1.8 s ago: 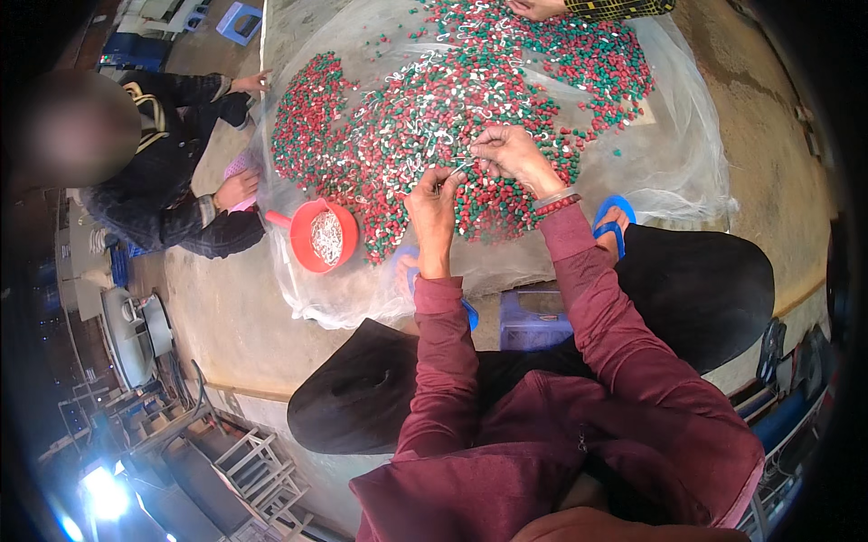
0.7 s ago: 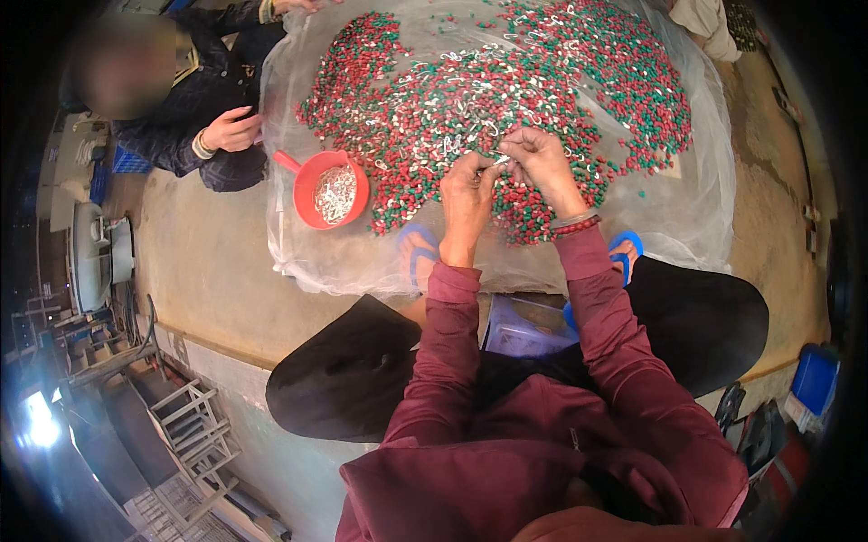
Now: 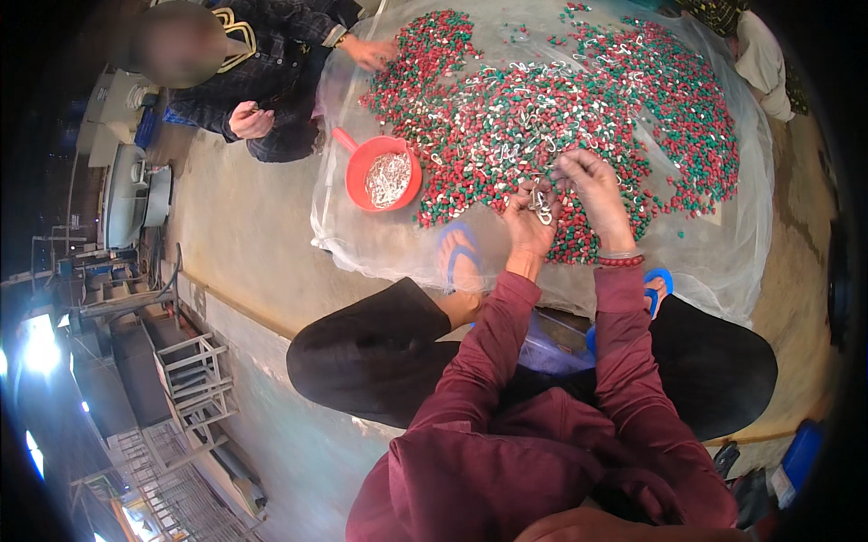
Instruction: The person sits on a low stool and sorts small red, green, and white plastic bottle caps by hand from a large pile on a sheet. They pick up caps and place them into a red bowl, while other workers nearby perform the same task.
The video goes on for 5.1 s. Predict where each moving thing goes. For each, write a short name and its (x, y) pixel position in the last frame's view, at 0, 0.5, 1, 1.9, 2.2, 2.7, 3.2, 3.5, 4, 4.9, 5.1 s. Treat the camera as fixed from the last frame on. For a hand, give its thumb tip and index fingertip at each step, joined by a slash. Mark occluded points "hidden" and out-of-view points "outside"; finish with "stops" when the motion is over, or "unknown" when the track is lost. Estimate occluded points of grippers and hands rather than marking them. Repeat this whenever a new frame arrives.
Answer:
bunch of white plastic hooks: (540, 206) (400, 167) hidden hidden hidden hidden hidden hidden hidden hidden hidden
bunch of white plastic hooks: hidden hidden hidden hidden hidden (509, 176) (488, 199) (507, 192) hidden hidden hidden
left hand: (519, 189)/(533, 182) (382, 160)/(390, 145) (476, 157)/(473, 149) (535, 175)/(532, 166) (519, 175)/(518, 164) (508, 161)/(515, 159) (483, 203)/(471, 188) (498, 171)/(501, 169) (561, 195)/(547, 191) (507, 183)/(501, 178) (513, 196)/(500, 192)
right hand: (564, 161)/(555, 163) (569, 160)/(565, 147) (608, 181)/(615, 165) (581, 185)/(577, 179) (588, 186)/(584, 174) (556, 172)/(560, 162) (565, 178)/(562, 177) (591, 192)/(585, 185) (606, 185)/(599, 176) (598, 201)/(598, 190) (568, 200)/(565, 176)

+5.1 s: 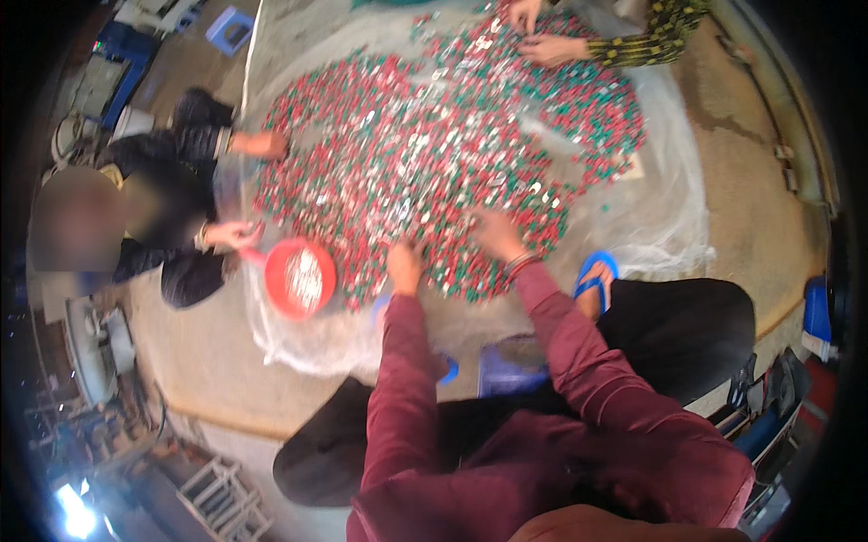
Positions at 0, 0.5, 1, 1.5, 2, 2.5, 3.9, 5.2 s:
bunch of white plastic hooks: hidden (378, 246) (464, 226) (429, 229) (393, 232) (435, 226) (435, 235) (297, 277)
left hand: (426, 244)/(413, 245) (356, 238)/(372, 242) (469, 232)/(461, 222) (447, 241)/(451, 249) (381, 217)/(390, 211) (449, 222)/(442, 224) (435, 231)/(426, 217) (279, 281)/(276, 267)
right hand: (478, 230)/(466, 207) (461, 225)/(469, 226) (527, 197)/(531, 192) (493, 212)/(498, 208) (532, 190)/(529, 187) (499, 188)/(494, 199) (452, 221)/(448, 220) (445, 195)/(433, 195)

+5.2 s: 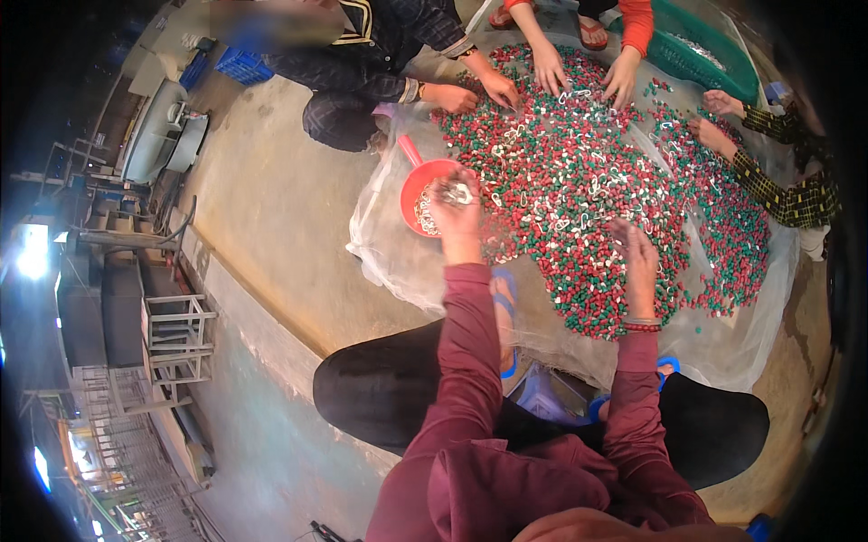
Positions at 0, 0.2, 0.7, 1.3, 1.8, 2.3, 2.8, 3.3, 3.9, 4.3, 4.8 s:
bunch of white plastic hooks: hidden hidden hidden hidden hidden hidden hidden (547, 223) (558, 233) (572, 233) (588, 233)
left hand: (439, 183)/(444, 171) (440, 172)/(416, 172) (560, 228)/(560, 217) (561, 247)/(564, 237) (564, 228)/(563, 222) (569, 240)/(559, 247) (563, 219)/(560, 221) (547, 213)/(552, 210) (555, 203)/(556, 219) (571, 232)/(564, 229) (571, 234)/(557, 240)
right hand: (634, 227)/(619, 220) (664, 239)/(657, 227) (644, 249)/(654, 229) (636, 254)/(636, 239) (632, 262)/(626, 251) (629, 264)/(623, 252) (648, 274)/(644, 264) (677, 288)/(680, 288) (593, 269)/(592, 246) (667, 254)/(669, 244) (617, 268)/(621, 257)

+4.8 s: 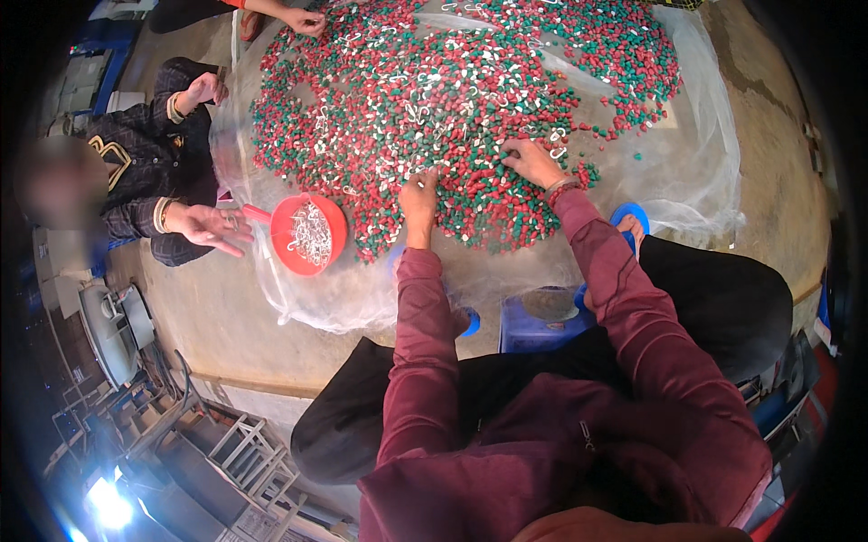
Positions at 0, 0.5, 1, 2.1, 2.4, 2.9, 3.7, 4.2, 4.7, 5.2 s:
bunch of white plastic hooks: (433, 172) (449, 158) hidden hidden (505, 178) (398, 185) hidden hidden hidden hidden
left hand: (435, 171)/(429, 185) (443, 137)/(451, 151) (520, 166)/(514, 161) (539, 175)/(538, 172) (503, 164)/(508, 162) (379, 188)/(384, 177) (316, 176)/(316, 165) (444, 161)/(442, 150) (484, 188)/(477, 179) (482, 191)/(476, 183)
right hand: (507, 163)/(505, 148) (567, 138)/(569, 121) (544, 176)/(541, 167) (589, 111)/(585, 103) (553, 109)/(549, 100) (486, 140)/(473, 130) (446, 231)/(430, 209) (536, 147)/(530, 122) (604, 147)/(614, 130) (549, 154)/(537, 138)

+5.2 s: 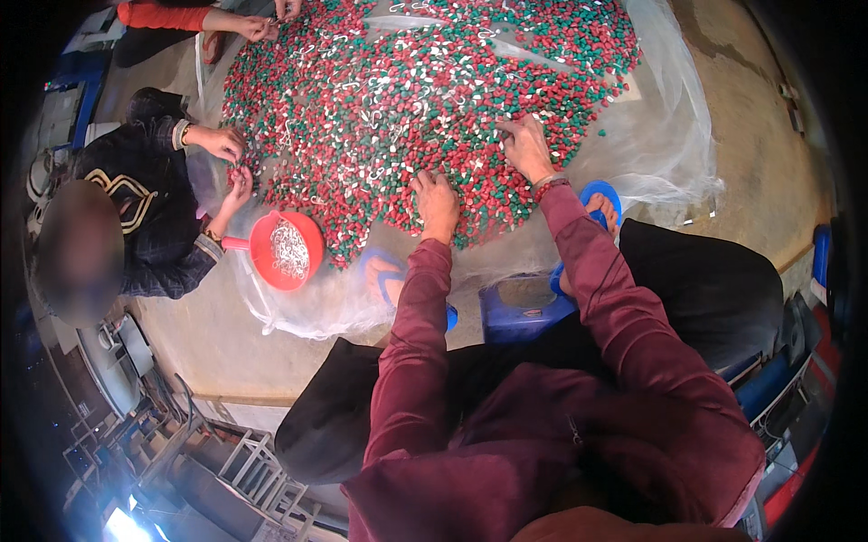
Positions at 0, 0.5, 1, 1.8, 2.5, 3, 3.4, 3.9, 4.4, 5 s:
left hand: (446, 186)/(439, 178) (456, 191)/(446, 185) (463, 180)/(447, 173) (454, 182)/(450, 177) (404, 156)/(414, 151) (466, 210)/(456, 208) (468, 203)/(465, 195) (431, 196)/(426, 189) (434, 189)/(428, 190) (352, 180)/(365, 188)
right hand: (509, 142)/(496, 126) (500, 152)/(485, 134) (485, 166)/(482, 145) (487, 164)/(485, 158) (475, 138)/(468, 142) (470, 177)/(450, 167) (467, 154)/(471, 151) (473, 137)/(469, 138) (450, 146)/(450, 145) (498, 151)/(484, 145)

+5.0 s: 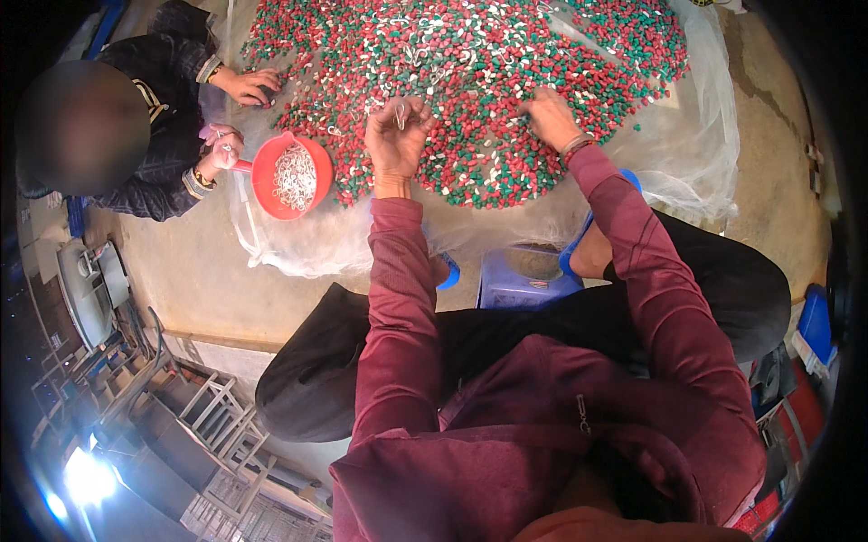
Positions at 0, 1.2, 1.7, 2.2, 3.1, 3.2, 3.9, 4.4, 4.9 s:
bunch of white plastic hooks: (401, 117) hidden (413, 123) (423, 121) (445, 116) (450, 115) (377, 139) (407, 136) (435, 135)
bunch of white plastic hooks: hidden hidden hidden hidden (485, 117) (477, 116) (509, 103) (488, 108) (444, 120)
left hand: (388, 106)/(399, 118) (477, 106)/(466, 109) (410, 108)/(412, 110) (471, 116)/(456, 115) (452, 108)/(460, 119) (459, 105)/(465, 117) (359, 127)/(368, 119) (417, 115)/(406, 119) (417, 118)/(424, 128)
right hand: (533, 119)/(520, 110) (508, 51)/(517, 25) (486, 116)/(488, 112) (508, 107)/(513, 105) (491, 104)/(474, 100) (483, 99)/(462, 101) (503, 72)/(497, 91) (486, 88)/(463, 85) (450, 96)/(431, 94)

